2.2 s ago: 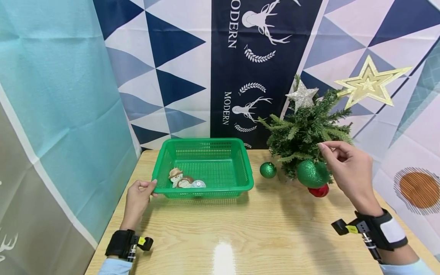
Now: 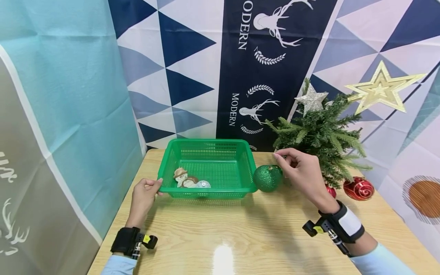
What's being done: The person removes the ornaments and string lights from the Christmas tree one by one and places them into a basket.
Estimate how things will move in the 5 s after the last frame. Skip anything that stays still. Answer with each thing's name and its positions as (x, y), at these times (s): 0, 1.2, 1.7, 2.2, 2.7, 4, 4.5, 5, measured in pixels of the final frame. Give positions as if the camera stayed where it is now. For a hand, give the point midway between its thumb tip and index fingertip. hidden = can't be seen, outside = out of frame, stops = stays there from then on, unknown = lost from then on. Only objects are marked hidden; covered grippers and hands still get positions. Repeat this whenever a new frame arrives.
large green glitter ball ornament: (267, 178) (250, 182) (249, 182) (245, 179) (242, 178) (234, 176) (228, 179) (223, 182)
right hand: (283, 156) (264, 160) (261, 159) (257, 158) (253, 157) (243, 160) (237, 164) (231, 171)

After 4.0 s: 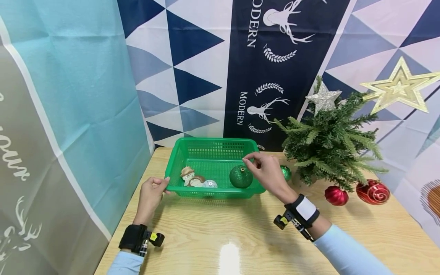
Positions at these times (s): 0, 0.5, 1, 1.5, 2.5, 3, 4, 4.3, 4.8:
large green glitter ball ornament: (241, 176) (235, 179) (229, 182) stops
right hand: (251, 160) (245, 164) (238, 172) (235, 176) (295, 164) (295, 161) (304, 161) (308, 161) (308, 159)

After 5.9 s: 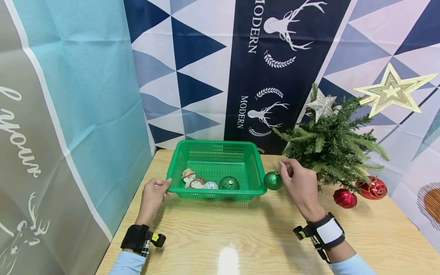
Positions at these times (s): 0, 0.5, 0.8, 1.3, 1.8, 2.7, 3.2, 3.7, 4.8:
small green ball ornament: (273, 180) (267, 180) (265, 175) (258, 176) (253, 177) (250, 177) (248, 177) (246, 178) (243, 183)
right hand: (289, 163) (282, 164) (278, 162) (270, 160) (265, 161) (261, 162) (258, 162) (256, 164) (253, 169)

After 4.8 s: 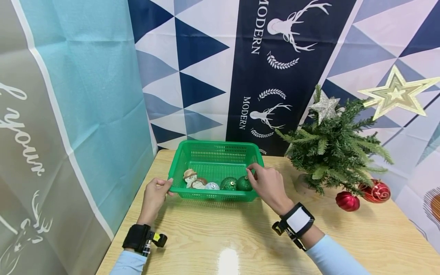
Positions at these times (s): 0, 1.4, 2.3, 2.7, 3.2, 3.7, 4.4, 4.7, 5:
red ribbed ball ornament: (347, 201) (347, 201) (347, 201) (347, 201) (347, 201) (341, 194) (355, 199) (358, 201) (361, 195)
right hand: (254, 170) (257, 180) (287, 196) (366, 197) (365, 196) (359, 201) (369, 189) (375, 186) (383, 181)

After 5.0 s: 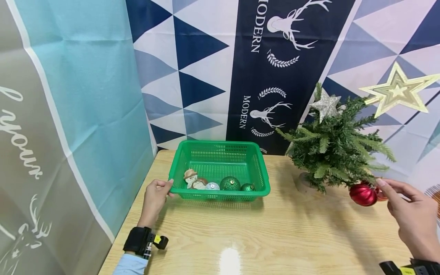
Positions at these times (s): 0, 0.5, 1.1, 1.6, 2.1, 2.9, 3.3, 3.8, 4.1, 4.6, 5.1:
red ribbed ball ornament: (364, 194) (358, 199) (361, 189) (359, 196) (362, 193) (349, 197) (360, 194) (361, 187) (362, 189) (378, 191) (370, 188)
right hand: (386, 179) (390, 183) (392, 174) (383, 177) (387, 173) (378, 179) (390, 173) (389, 176) (396, 177) (392, 177) (384, 180)

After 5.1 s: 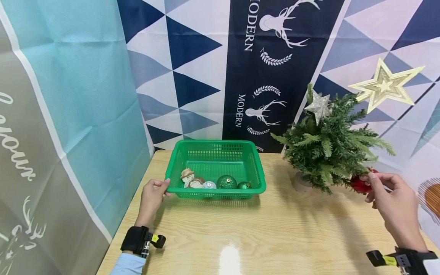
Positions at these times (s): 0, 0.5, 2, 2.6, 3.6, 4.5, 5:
red ribbed ball ornament: (362, 184) (357, 193) (369, 194) (358, 194) (339, 195) (357, 190) (373, 192)
right hand: (376, 176) (377, 175) (387, 171) (380, 176) (367, 179) (397, 168) (401, 171)

